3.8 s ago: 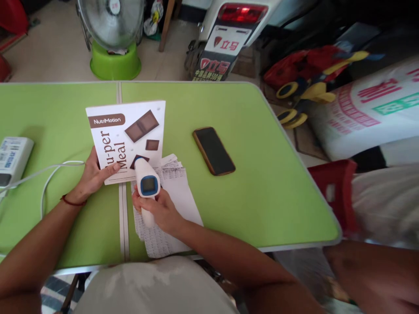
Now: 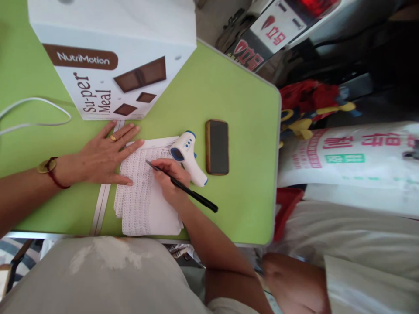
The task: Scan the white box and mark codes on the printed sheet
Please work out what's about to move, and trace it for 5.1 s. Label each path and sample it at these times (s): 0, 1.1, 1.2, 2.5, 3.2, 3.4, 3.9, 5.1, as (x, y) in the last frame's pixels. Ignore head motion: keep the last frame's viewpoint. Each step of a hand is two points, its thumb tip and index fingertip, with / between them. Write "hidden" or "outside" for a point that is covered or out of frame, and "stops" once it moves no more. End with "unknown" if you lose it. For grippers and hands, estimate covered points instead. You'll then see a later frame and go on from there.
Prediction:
black pen: (183, 187) (175, 183) (175, 183) (178, 186) (174, 186) stops
right hand: (153, 168)/(152, 165) (151, 169)/(148, 170) (152, 168)/(149, 169) (154, 170)/(152, 171) (151, 171)/(148, 172) stops

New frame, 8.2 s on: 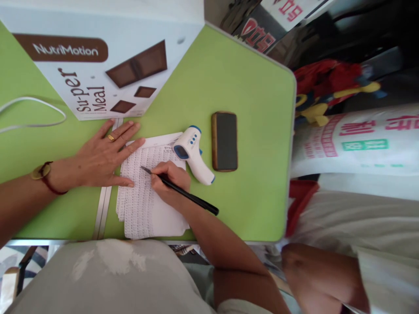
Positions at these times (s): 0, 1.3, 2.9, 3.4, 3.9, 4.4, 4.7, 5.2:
white NutriMotion box: (106, 48) (106, 48) (106, 48) (106, 48) (106, 48) (95, 50) (101, 69) (118, 94)
white and blue handheld scanner: (193, 154) (193, 154) (193, 154) (193, 154) (193, 154) (184, 147) (212, 142) (134, 172)
black pen: (180, 190) (183, 190) (183, 194) (183, 192) (159, 182) (149, 181) stops
left hand: (133, 184)/(142, 141) (133, 184)/(142, 141) (135, 185)/(142, 141) (133, 184)/(142, 141) (135, 174)/(138, 142) (102, 103)/(55, 42) (91, 100)/(68, 74) (100, 111)/(92, 94)
right hand: (154, 175)/(154, 179) (156, 175)/(157, 179) (156, 177)/(156, 184) (157, 176)/(158, 182) (157, 167)/(143, 162) (181, 159)/(185, 144) (185, 159)/(191, 144) (109, 188)/(117, 175)

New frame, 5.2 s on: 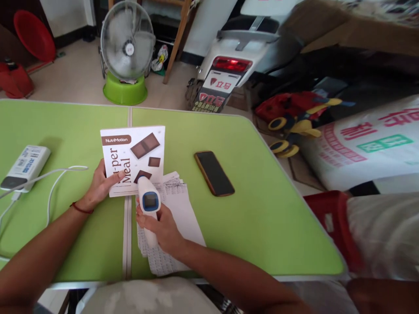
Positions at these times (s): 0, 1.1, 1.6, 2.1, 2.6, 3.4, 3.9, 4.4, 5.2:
white NutriMotion box: (134, 160) (136, 160) (137, 160) (137, 160) (137, 159) (136, 160) (128, 144) (127, 141) (127, 141)
white and blue handheld scanner: (150, 205) (150, 201) (149, 202) (150, 201) (150, 202) (149, 202) (181, 182) (187, 183) (187, 183)
black pen: (166, 217) (166, 217) (166, 217) (166, 217) (166, 217) (166, 217) (166, 217) (166, 217) (193, 205)
left hand: (126, 172)/(119, 162) (127, 172)/(121, 164) (127, 173)/(121, 164) (128, 173)/(122, 164) (127, 173)/(121, 165) (127, 173)/(119, 162) (125, 170)/(113, 152) (130, 174)/(101, 147) (145, 197)/(143, 190)
right hand: (136, 217)/(140, 210) (135, 213)/(138, 215) (133, 214)/(137, 214) (133, 214)/(138, 214) (134, 215)/(138, 214) (135, 213)/(138, 209) (177, 194)/(179, 185) (168, 202)/(172, 196) (172, 191)/(165, 193)

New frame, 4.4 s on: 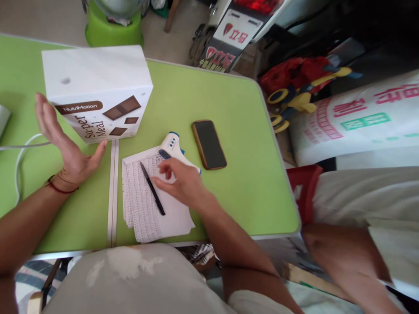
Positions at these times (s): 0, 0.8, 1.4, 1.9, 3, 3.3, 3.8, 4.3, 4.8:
black pen: (153, 188) (180, 177) (176, 177) (173, 178) (175, 180) stops
left hand: (110, 144)/(62, 104) (129, 170)/(128, 162) stops
right hand: (154, 175)/(159, 169) (159, 163)/(152, 166) (150, 172)/(150, 172) (148, 173)/(149, 174) (151, 172)/(150, 173) (152, 171)/(152, 174) (153, 171)/(152, 173) (150, 175)/(149, 176) (151, 175)/(151, 177)

